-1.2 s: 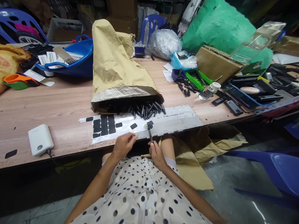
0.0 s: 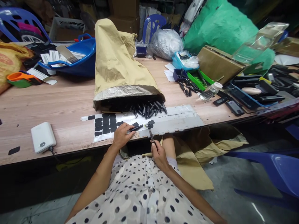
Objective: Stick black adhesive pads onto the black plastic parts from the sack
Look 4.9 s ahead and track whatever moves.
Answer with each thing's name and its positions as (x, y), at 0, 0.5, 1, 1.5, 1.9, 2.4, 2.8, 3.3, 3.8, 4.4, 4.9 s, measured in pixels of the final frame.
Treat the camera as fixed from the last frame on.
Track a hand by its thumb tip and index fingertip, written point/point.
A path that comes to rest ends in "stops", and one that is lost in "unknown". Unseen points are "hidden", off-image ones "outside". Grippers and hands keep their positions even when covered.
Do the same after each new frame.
small metal hammer: hidden (141, 136) (144, 135) (149, 133) (152, 131) (152, 132) (151, 132) (151, 132) (150, 134) (141, 135) hidden
black plastic part: hidden hidden hidden hidden hidden hidden hidden (132, 110) (135, 128) stops
left hand: (133, 130)/(134, 128) (133, 130)/(135, 129) (133, 131)/(135, 129) (135, 131)/(134, 129) (133, 136)/(136, 134) (134, 147)/(132, 149) (134, 117)/(132, 118) (131, 114)/(130, 114) (135, 129)/(135, 127) stops

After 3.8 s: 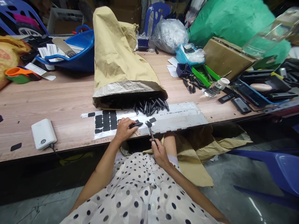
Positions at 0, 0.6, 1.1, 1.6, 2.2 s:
small metal hammer: (151, 131) (142, 133) hidden hidden (154, 128)
black plastic part: (136, 125) (136, 126) (136, 125) (137, 126) (138, 145)
left hand: (136, 126)/(136, 124) (136, 126)/(137, 124) (137, 126)/(137, 124) (136, 127)/(136, 124) (137, 146)/(138, 145)

